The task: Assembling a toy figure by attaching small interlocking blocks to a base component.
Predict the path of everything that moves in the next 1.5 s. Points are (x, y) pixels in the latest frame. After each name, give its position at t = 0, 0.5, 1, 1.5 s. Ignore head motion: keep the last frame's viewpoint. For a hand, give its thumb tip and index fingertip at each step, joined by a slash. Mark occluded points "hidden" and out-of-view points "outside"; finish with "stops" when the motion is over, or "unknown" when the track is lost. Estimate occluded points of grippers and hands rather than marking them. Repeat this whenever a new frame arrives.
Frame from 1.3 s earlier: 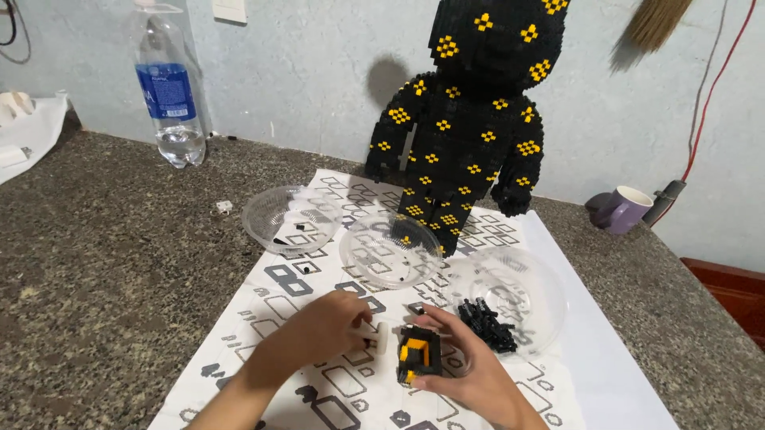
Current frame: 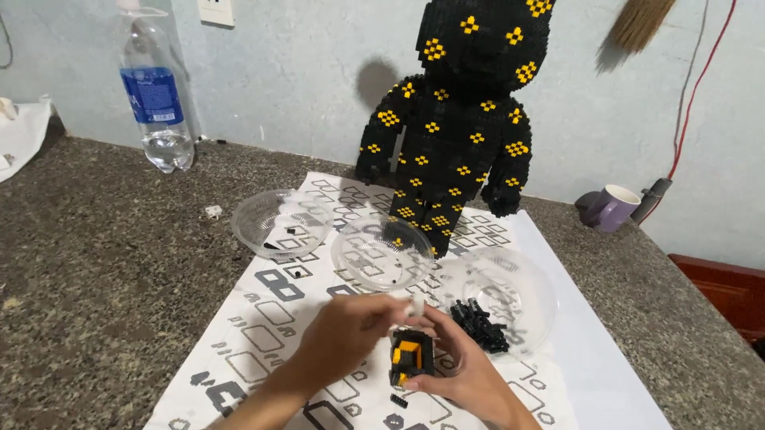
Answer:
left hand: (397, 318)/(408, 305) (408, 322)/(412, 316) (405, 317)/(405, 320) (394, 324)/(395, 320)

